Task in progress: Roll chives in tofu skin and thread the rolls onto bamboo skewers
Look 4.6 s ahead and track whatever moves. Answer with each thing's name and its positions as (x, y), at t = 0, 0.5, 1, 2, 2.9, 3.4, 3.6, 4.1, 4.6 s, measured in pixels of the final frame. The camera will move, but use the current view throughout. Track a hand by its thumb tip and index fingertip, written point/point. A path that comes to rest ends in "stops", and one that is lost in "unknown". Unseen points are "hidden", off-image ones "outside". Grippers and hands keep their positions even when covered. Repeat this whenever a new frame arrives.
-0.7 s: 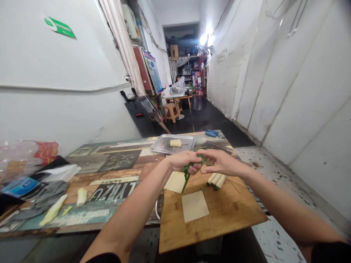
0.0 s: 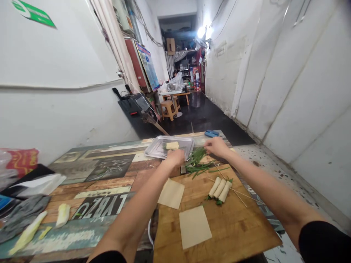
bunch of green chives: (182, 162) (191, 167) (196, 227) hidden (196, 232) (202, 229) stops
tofu skin sheet: (195, 226) (195, 226) (194, 222) (195, 223) (200, 224) (199, 219) stops
left hand: (191, 156)/(189, 156) (201, 157)/(201, 163) (192, 234)/(198, 228) (180, 243)/(187, 237) (200, 237)/(206, 212) (197, 235)/(203, 227) (194, 237)/(200, 229) (198, 247)/(201, 231) (197, 234)/(201, 233)
right hand: (207, 148)/(205, 150) (198, 158)/(200, 156) (203, 231)/(200, 238) (208, 164)/(208, 166) (204, 237)/(202, 241) (209, 231)/(207, 236) (210, 233)/(208, 238) (213, 240)/(207, 237) (208, 234)/(211, 238)

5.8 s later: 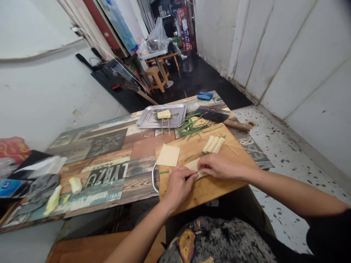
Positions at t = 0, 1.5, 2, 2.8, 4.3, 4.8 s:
left hand: (196, 175)/(199, 176) (195, 176)/(197, 179) (195, 175)/(198, 180) (194, 177)/(196, 175) (191, 172)/(191, 171) (189, 170)/(190, 169)
right hand: (202, 171)/(201, 173) (195, 175)/(204, 178) (197, 176)/(200, 176) (197, 175)/(200, 173) (196, 169)/(199, 169) (194, 163)/(200, 166)

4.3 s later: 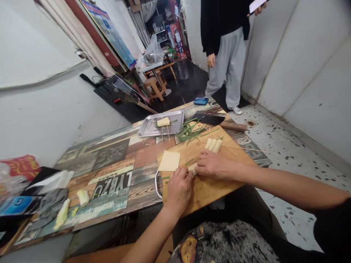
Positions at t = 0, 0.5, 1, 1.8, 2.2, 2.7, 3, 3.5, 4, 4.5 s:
skewer of tofu chive rolls: (213, 146) (213, 146) (213, 146) (212, 148) (211, 152) (206, 177) (206, 177) (205, 175) (201, 172) (197, 169)
left hand: (192, 175)/(193, 174) (190, 174)/(191, 172) (192, 169)/(193, 167) (192, 166)/(191, 170) (192, 165)/(190, 170) (192, 166)/(191, 171) (192, 166)/(191, 171) (192, 166)/(191, 172) (192, 165)/(191, 174) (188, 168)/(191, 172)
right hand: (196, 172)/(200, 171) (194, 166)/(201, 169) (192, 166)/(197, 167) (225, 145)/(227, 147) (232, 149)/(229, 152) (225, 177)/(226, 183) (225, 178)/(227, 184) (224, 177)/(225, 182) (219, 172)/(219, 178) (212, 167)/(212, 171)

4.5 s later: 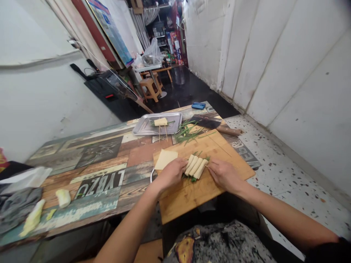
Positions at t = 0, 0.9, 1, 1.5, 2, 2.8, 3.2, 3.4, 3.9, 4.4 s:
bamboo skewer: (219, 148) (219, 148) (219, 148) (219, 148) (224, 163) (233, 193) (231, 189) (230, 189) (225, 188) (222, 185)
left hand: (186, 167)/(188, 172) (198, 173)/(193, 166) (198, 173)/(193, 166) (197, 173)/(194, 168) (197, 173)/(193, 167) (196, 176)/(190, 168) (196, 176)/(192, 169) (196, 176)/(192, 169) (196, 176)/(192, 168) (196, 177)/(194, 172)
right hand: (209, 167)/(208, 171) (215, 170)/(216, 174) (216, 169)/(217, 176) (210, 167)/(209, 170) unknown

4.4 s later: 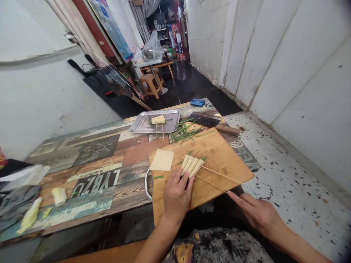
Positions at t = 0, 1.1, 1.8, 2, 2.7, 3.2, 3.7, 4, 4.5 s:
bamboo skewer: (217, 188) (216, 188) (214, 186) (213, 185) (210, 183) (208, 181) (207, 180) (206, 179) (203, 178)
right hand: (244, 204)/(229, 192) (249, 205)/(231, 194) (245, 202)/(227, 191) (244, 200)/(227, 190) (237, 196)/(221, 187) (233, 193)/(218, 186) (227, 192)/(215, 185) (225, 189)/(212, 183) (220, 187)/(207, 181)

